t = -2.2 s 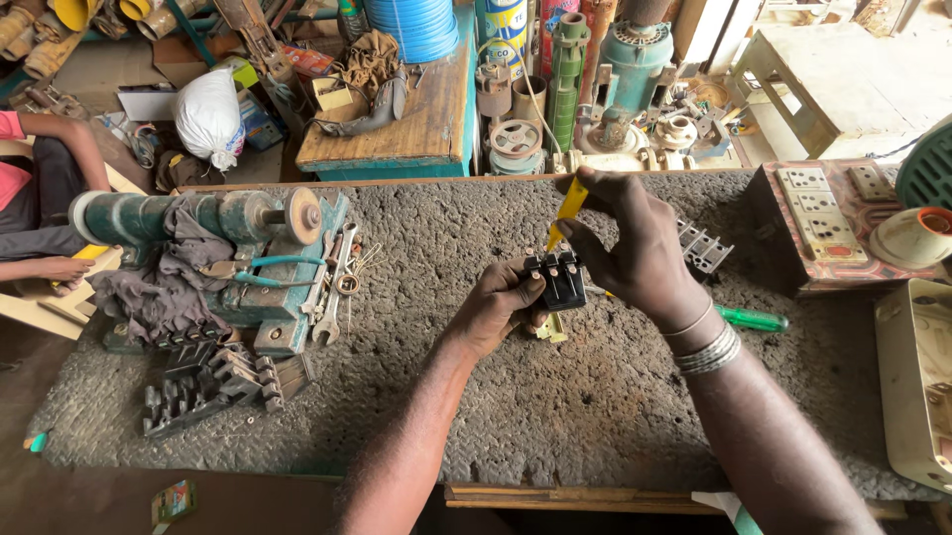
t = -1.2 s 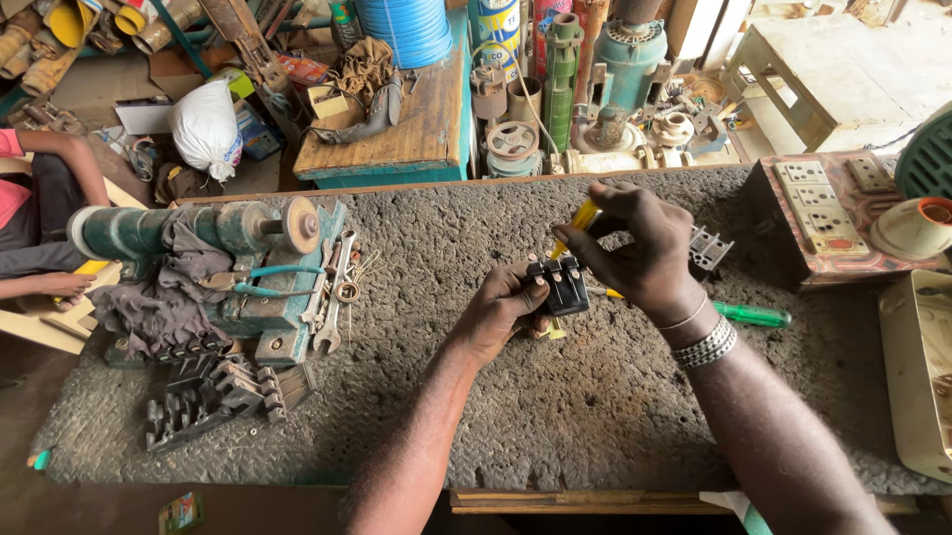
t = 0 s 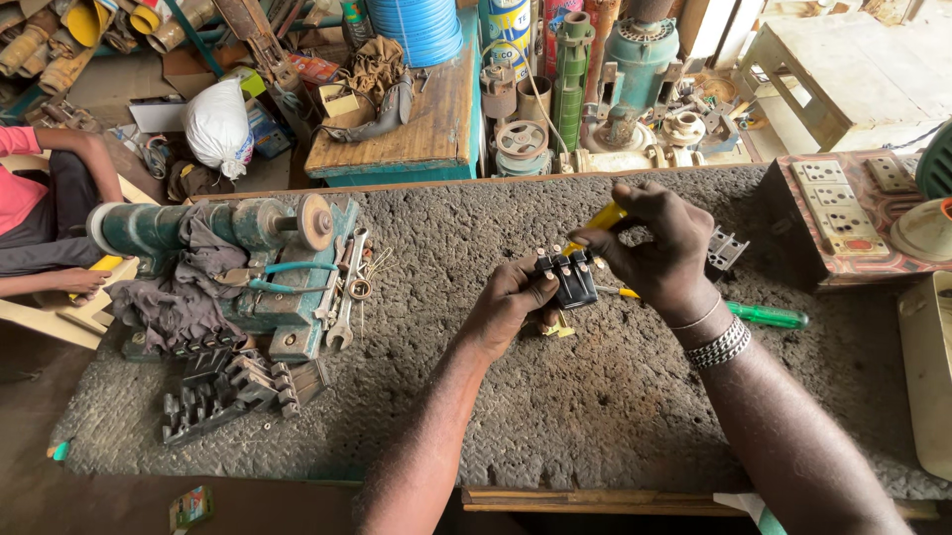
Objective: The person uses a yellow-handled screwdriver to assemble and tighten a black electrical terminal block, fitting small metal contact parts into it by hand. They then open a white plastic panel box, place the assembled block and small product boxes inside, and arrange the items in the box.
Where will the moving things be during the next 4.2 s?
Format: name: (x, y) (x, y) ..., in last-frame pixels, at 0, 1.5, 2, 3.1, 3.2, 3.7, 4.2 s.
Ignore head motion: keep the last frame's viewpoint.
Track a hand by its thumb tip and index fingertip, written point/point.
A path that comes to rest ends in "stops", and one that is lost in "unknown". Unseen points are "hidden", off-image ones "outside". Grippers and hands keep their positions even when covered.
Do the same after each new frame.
yellow-handled screwdriver: (595, 226) (562, 219) (582, 213) (576, 219) (573, 222) (595, 200) (584, 216)
black contact block with brass bracket: (568, 281) (520, 269) (560, 274) (553, 273) (551, 273) (540, 257) (506, 248)
left hand: (556, 280)/(559, 286) (512, 279)/(521, 273) (553, 275)/(559, 277) (545, 270)/(544, 276) (543, 267)/(544, 274) (546, 279)/(540, 253) (534, 266)/(505, 219)
right hand: (578, 227)/(610, 197) (550, 262)/(556, 189) (573, 230)/(598, 189) (575, 229)/(604, 203) (571, 230)/(600, 206) (582, 207)/(630, 170) (575, 224)/(608, 179)

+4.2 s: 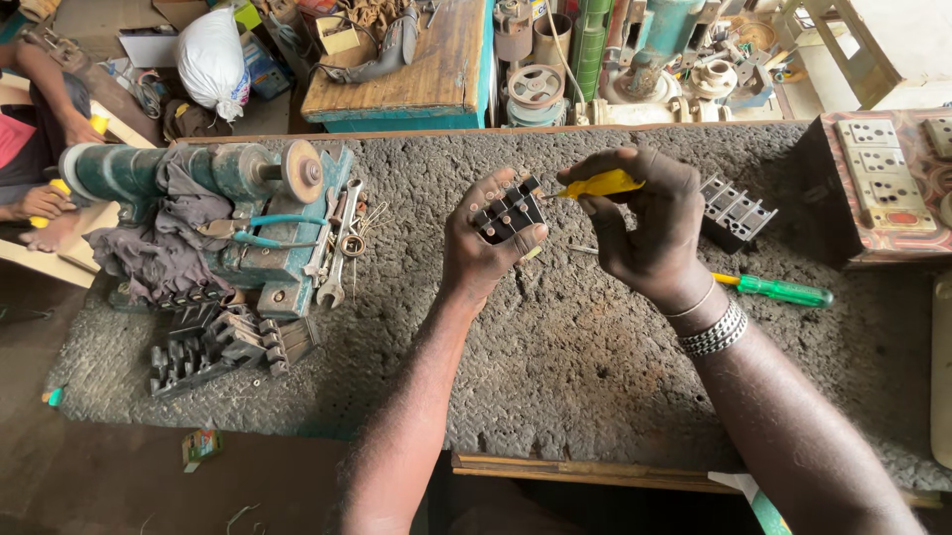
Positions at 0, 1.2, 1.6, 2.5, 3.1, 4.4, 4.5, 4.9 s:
yellow-handled screwdriver: (595, 186) (565, 208) (554, 205) (672, 162) hidden outside outside outside
black contact block with brass bracket: (509, 214) (514, 222) (510, 215) (454, 204) (410, 205) (410, 226) (406, 235) (329, 399)
green-handled screwdriver: (751, 285) (751, 285) (751, 285) (751, 285) (646, 275) hidden hidden hidden
black and grey slotted terminal housing: (733, 213) (733, 213) (733, 213) (733, 213) (671, 280) hidden hidden hidden
left hand: (538, 235)/(510, 182) (536, 224)/(527, 193) (531, 217)/(524, 182) (481, 204)/(466, 171) (432, 195)/(426, 198) (436, 205)/(423, 194) (432, 213)/(419, 204) (355, 388)/(327, 387)
right hand: (585, 194)/(625, 145) (563, 209)/(572, 191) (568, 214)/(571, 204) (652, 176)/(659, 139) (669, 315)/(698, 272) outside outside outside

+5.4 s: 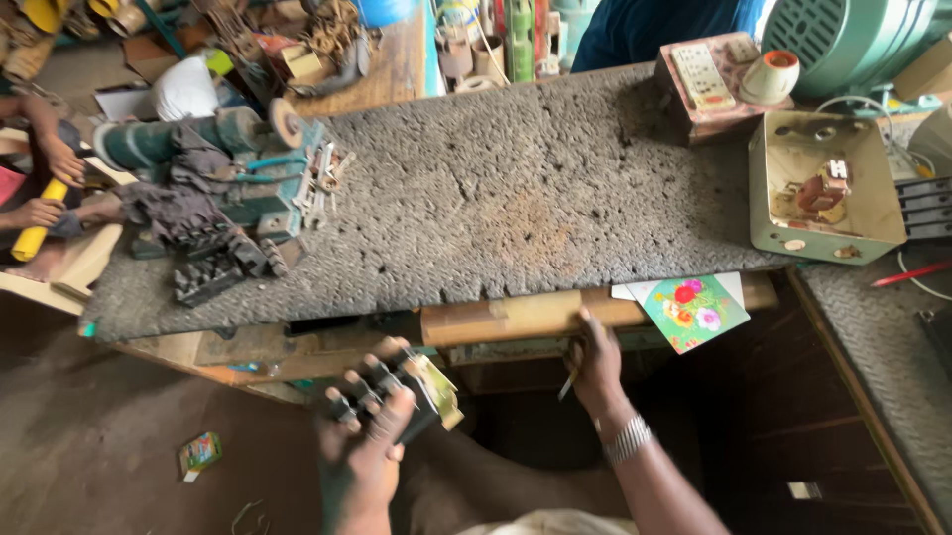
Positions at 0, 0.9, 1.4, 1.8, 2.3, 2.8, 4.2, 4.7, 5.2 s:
yellow-handled screwdriver: (573, 374) (683, 472) (614, 411) (595, 417) (568, 390) (573, 375) (556, 371) (541, 194) (459, 99)
black contact block with brass bracket: (384, 395) (534, 377) (540, 383) (540, 383) (534, 379) (534, 364) (525, 354) (527, 353) (518, 359)
wooden pull-out board: (580, 314) (601, 384) stops
folded pink banknote: hidden hidden hidden hidden hidden hidden hidden (402, 64) (427, 79)
left hand: (402, 392)/(390, 348) (553, 387)/(562, 357) (561, 397)/(564, 357) (563, 394)/(563, 364) (562, 390)/(559, 354) (552, 368)/(552, 341) (542, 358)/(540, 336) stops
right hand: (584, 312)/(581, 322) (672, 493)/(669, 448) (608, 410)/(650, 400) (583, 418)/(609, 405) (558, 394)/(567, 374) (576, 376)/(600, 374) (556, 362)/(568, 354) (500, 212)/(507, 181) (448, 99)/(446, 78)

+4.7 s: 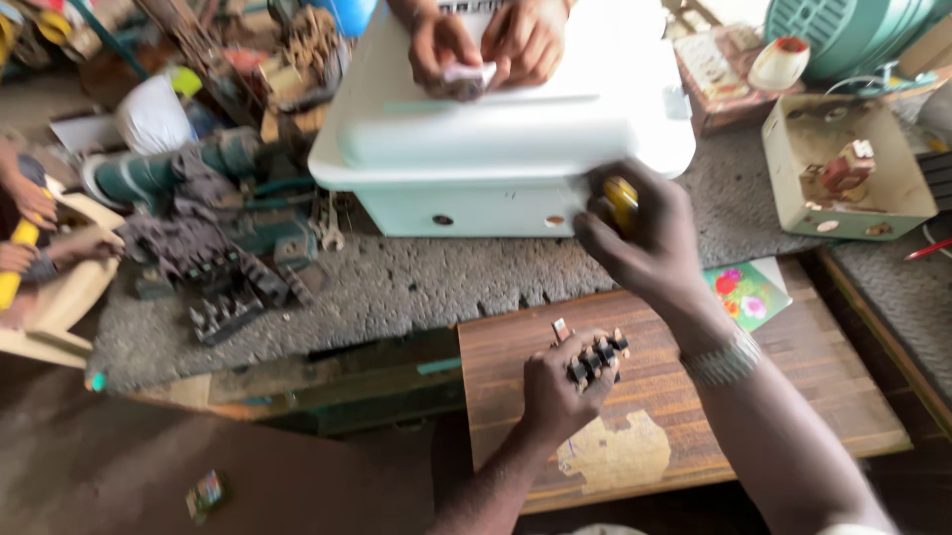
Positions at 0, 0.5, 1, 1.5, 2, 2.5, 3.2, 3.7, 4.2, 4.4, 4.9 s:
yellow-handled screwdriver: (620, 198) (527, 106) (922, 411) outside outside outside outside (742, 437) (624, 387) (614, 384) (596, 376)
black contact block with brass bracket: (595, 358) (585, 366) (578, 368) (510, 353) (510, 352) (521, 358) (539, 365) (577, 363) (588, 357) stops
folded pink banknote: (469, 74) (499, 88) (871, 366) outside outside hidden hidden hidden hidden hidden hidden
left hand: (609, 363)/(606, 339) (604, 362)/(603, 339) (598, 365)/(590, 340) (531, 354)/(513, 338) (530, 354)/(519, 339) (540, 359)/(523, 336) (570, 366)/(555, 342) (597, 366)/(594, 343) (604, 368)/(602, 337) (596, 366)/(601, 332) (605, 368)/(602, 333)
right hand: (578, 219)/(581, 187) (513, 107)/(514, 86) (858, 384)/(870, 360) outside outside outside outside (723, 436)/(783, 431) (611, 390)/(647, 371) (605, 389)/(634, 374) (605, 387)/(603, 381)

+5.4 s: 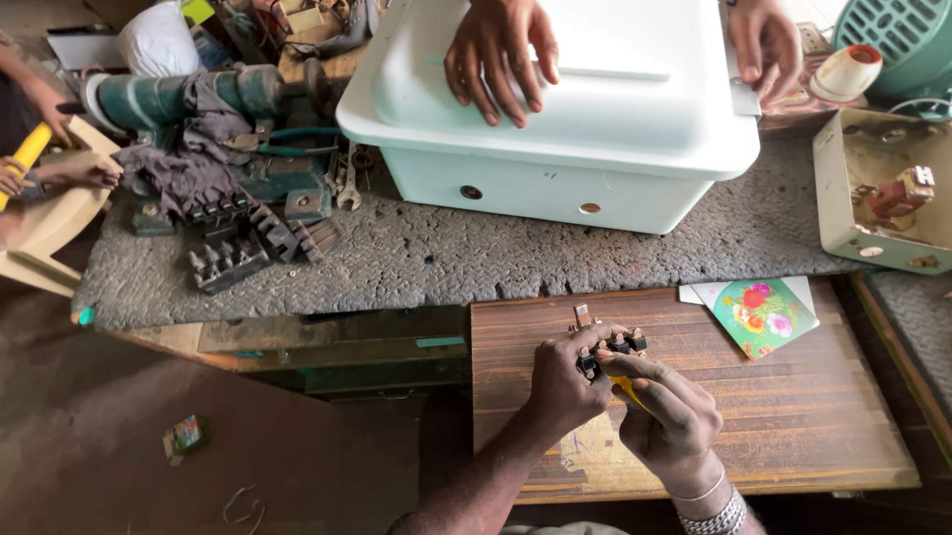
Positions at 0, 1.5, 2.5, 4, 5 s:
yellow-handled screwdriver: (626, 388) (677, 374) (653, 366) (620, 372) (610, 370)
black contact block with brass bracket: (610, 352) (594, 356) (590, 351) (579, 337) (580, 341)
left hand: (608, 362)/(622, 328) (626, 361)/(618, 331) (611, 355)/(611, 327) (601, 338)/(595, 314) (607, 345)/(597, 317)
right hand: (627, 373)/(638, 373) (659, 376)/(678, 365) (656, 360)/(657, 371) (609, 383)/(634, 373) (597, 372)/(597, 370)

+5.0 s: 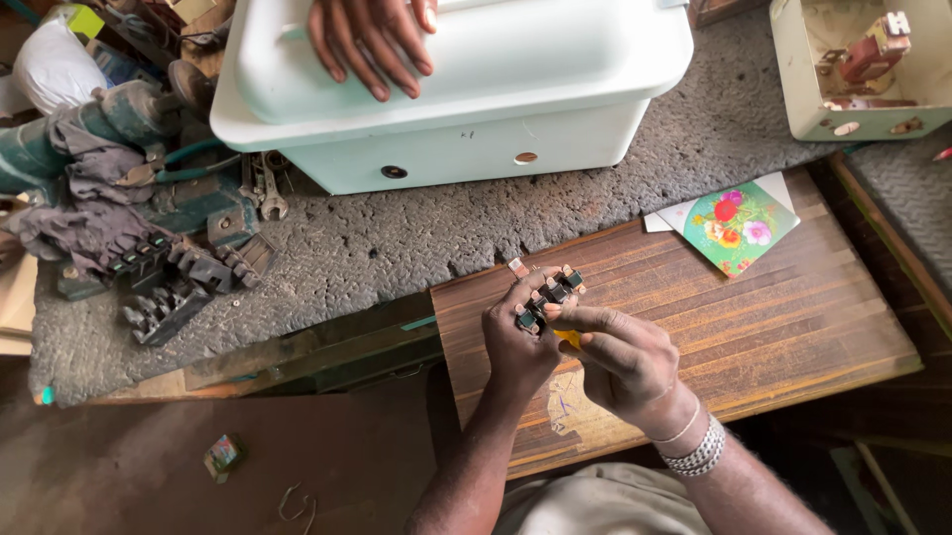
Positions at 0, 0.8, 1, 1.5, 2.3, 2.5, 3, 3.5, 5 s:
yellow-handled screwdriver: (570, 337) (575, 354) (717, 259) (698, 96) (724, 113) stops
black contact block with brass bracket: (547, 300) (540, 297) (546, 295) (529, 283) (547, 252) (545, 255) (566, 254) (587, 260) (578, 261)
left hand: (576, 297)/(561, 270) (564, 291)/(555, 269) (566, 294)/(561, 272) (542, 291)/(534, 249) (555, 281)/(533, 257) (556, 277)/(524, 257) (564, 272)/(531, 251) (590, 289)/(572, 265) (581, 283)/(562, 269)
right hand: (565, 334)/(563, 334) (571, 349)/(604, 347) (697, 255)/(770, 224) (678, 136)/(681, 128) (605, 266)/(600, 230) (607, 260)/(599, 220) (611, 224)/(620, 188) (639, 223)/(607, 220) (578, 273)/(577, 231)

